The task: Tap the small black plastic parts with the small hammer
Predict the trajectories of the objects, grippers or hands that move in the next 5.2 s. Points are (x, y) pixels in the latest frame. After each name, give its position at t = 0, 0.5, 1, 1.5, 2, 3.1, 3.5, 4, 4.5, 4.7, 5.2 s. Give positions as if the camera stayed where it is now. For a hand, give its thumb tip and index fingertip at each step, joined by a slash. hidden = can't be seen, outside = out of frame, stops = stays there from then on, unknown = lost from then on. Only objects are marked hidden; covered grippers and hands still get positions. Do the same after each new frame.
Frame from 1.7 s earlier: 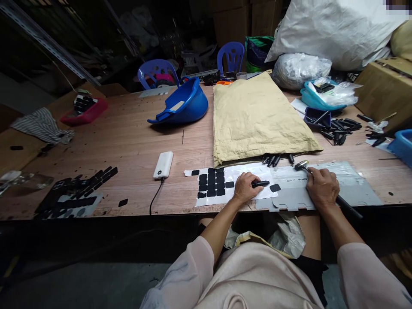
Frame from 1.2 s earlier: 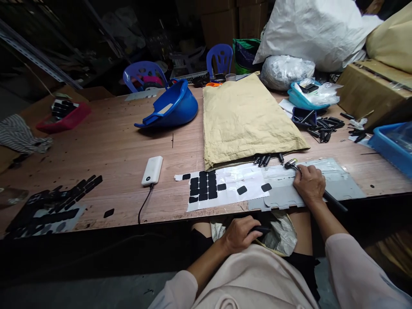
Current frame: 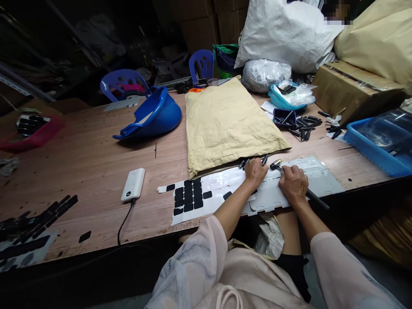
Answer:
small hammer with black handle: (280, 168) (281, 168) (281, 169) (281, 169) (269, 176) (262, 179) (280, 173) stops
slim black plastic part: (264, 160) (249, 183) (249, 184) (244, 184) (242, 185) (243, 186) (243, 184) (238, 185) (237, 190) stops
left hand: (264, 165)/(262, 166) (246, 189)/(247, 187) (244, 191)/(247, 188) (242, 189)/(242, 187) (239, 191)/(239, 187) (240, 192)/(239, 187) (247, 183)/(243, 187) (237, 181)/(234, 177) (235, 186)/(231, 183) (234, 185)/(229, 185) (238, 195)/(237, 190)
right hand: (283, 172)/(282, 168) (283, 171)/(282, 167) (283, 171)/(283, 167) (282, 171)/(282, 167) (269, 180)/(265, 173) (265, 184)/(260, 175) (283, 178)/(281, 171) stops

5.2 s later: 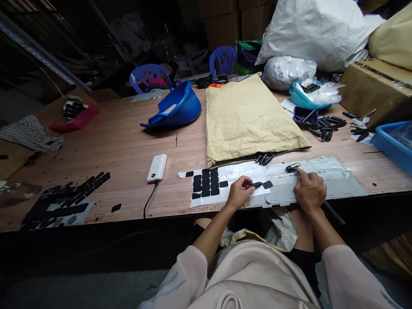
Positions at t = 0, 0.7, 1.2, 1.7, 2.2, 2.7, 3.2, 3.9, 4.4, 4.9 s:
small hammer with black handle: (297, 171) (264, 187) (266, 188) (299, 165) (299, 165) (298, 165) (298, 166) (300, 166) (272, 177) (262, 184)
slim black plastic part: (254, 185) (254, 186) (254, 186) (255, 186) (263, 213) hidden hidden hidden hidden hidden
slim black plastic part: hidden hidden hidden hidden hidden hidden (272, 159) (256, 182) (255, 182) (252, 182)
left hand: (253, 188)/(252, 183) (255, 190)/(258, 187) (255, 191)/(257, 187) (254, 190)/(257, 187) (260, 216)/(263, 212) (269, 210)/(272, 208) (268, 164)/(270, 164) (254, 186)/(254, 181) stops
right hand: (299, 177)/(298, 170) (268, 193)/(261, 183) (271, 192)/(265, 182) (302, 169)/(299, 163) (301, 169)/(300, 163) (299, 171)/(299, 163) (300, 170)/(299, 163) (300, 169)/(301, 163) (275, 181)/(271, 175) (266, 188)/(259, 181)

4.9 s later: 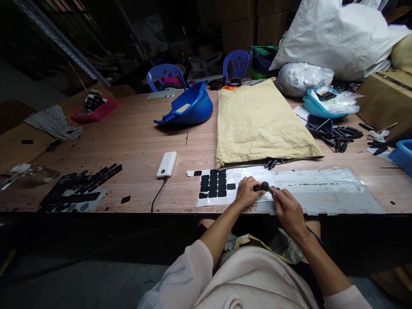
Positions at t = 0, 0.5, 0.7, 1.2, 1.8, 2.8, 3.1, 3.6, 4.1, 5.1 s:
small hammer with black handle: (270, 191) (294, 180) (345, 163) (317, 168) (310, 173) (312, 174) (311, 173) (304, 174) (270, 188) (310, 173)
slim black plastic part: (259, 187) (263, 188) (263, 189) (269, 205) hidden hidden hidden hidden hidden hidden
left hand: (263, 191)/(263, 188) (263, 191)/(263, 187) (262, 191)/(263, 187) (267, 209)/(267, 204) (270, 227)/(273, 226) (263, 185)/(263, 183) (263, 189)/(262, 184) stops
right hand: (274, 195)/(268, 187) (297, 185)/(293, 178) (350, 167)/(361, 155) (320, 172)/(318, 164) (313, 178)/(312, 172) (313, 178)/(313, 171) (313, 178)/(313, 172) (304, 179)/(302, 171) (276, 194)/(268, 184) (313, 177)/(311, 170)

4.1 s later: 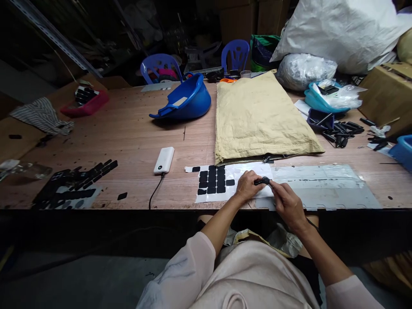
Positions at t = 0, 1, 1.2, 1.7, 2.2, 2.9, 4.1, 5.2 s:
small hammer with black handle: (270, 185) (310, 169) (310, 169) (310, 169) (309, 169) (310, 170) (271, 188) (310, 170)
slim black plastic part: (259, 181) (263, 182) (262, 181) (261, 229) hidden hidden hidden hidden
slim black plastic part: (267, 158) (267, 158) (267, 158) (267, 158) (267, 158) (266, 172) (258, 184) (261, 183)
left hand: (264, 184)/(264, 182) (263, 186)/(264, 181) (263, 184)/(263, 181) (259, 232)/(258, 230) (276, 214)/(275, 211) (265, 175)/(263, 173) (262, 185)/(263, 182) (259, 186)/(260, 181)
right hand: (276, 191)/(269, 181) (313, 173)/(312, 167) (312, 174)/(311, 167) (311, 175)/(311, 167) (312, 174)/(312, 167) (311, 173)/(311, 167) (276, 192)/(268, 183) (311, 173)/(312, 168)

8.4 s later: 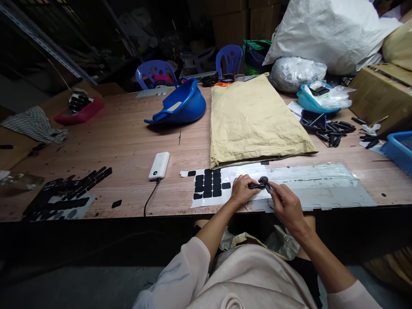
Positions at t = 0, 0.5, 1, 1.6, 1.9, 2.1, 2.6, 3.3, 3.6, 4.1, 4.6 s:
small hammer with black handle: (268, 186) (269, 186) (303, 170) (305, 170) (305, 170) (305, 171) (304, 171) (305, 171) (304, 170) (305, 171) (289, 175)
slim black plastic part: (256, 186) (257, 186) (258, 187) (261, 206) hidden hidden hidden hidden hidden hidden hidden
slim black plastic part: hidden hidden hidden hidden hidden hidden hidden hidden (269, 164) (259, 184) (259, 184)
left hand: (259, 190)/(259, 186) (259, 190)/(258, 187) (258, 190)/(258, 187) (261, 208)/(261, 204) (258, 230)/(262, 225) (263, 227)/(264, 220) (266, 159)/(267, 162) (274, 155)/(270, 157) (267, 169)/(264, 170) (256, 187)/(256, 184) (259, 188)/(258, 183)
right hand: (272, 191)/(266, 183) (273, 191)/(267, 182) (305, 173)/(301, 168) (307, 173)/(306, 168) (307, 173)/(306, 168) (307, 173)/(306, 168) (307, 174)/(306, 169) (307, 173)/(306, 170) (307, 173)/(306, 171) (307, 173)/(307, 169) (290, 180)/(286, 172)

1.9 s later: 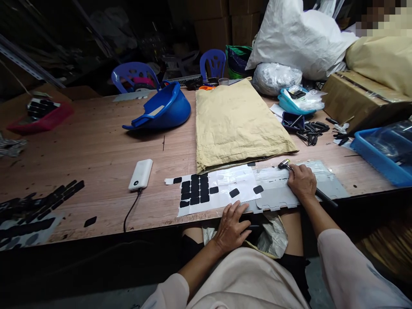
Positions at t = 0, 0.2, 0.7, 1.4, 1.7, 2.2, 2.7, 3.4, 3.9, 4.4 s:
small hammer with black handle: (288, 168) (288, 169) (288, 169) (288, 169) (288, 169) (289, 169) (273, 174) (254, 189) (269, 178) (288, 166)
slim black plastic part: hidden hidden hidden hidden (255, 165) (246, 185) (247, 185) (244, 186) (248, 184) (247, 185)
left hand: (248, 231)/(251, 226) (252, 228)/(253, 220) (252, 160)/(253, 163) (259, 156)/(256, 158) (254, 170)/(251, 171) (244, 189)/(244, 185) stops
right hand: (290, 171)/(289, 166) (290, 171)/(289, 166) (290, 172)/(289, 167) (290, 171)/(289, 168) (290, 171)/(290, 169) (290, 170)/(290, 167) (274, 179)/(270, 172) (258, 192)/(250, 183) (271, 182)/(266, 173) (290, 168)/(288, 163)

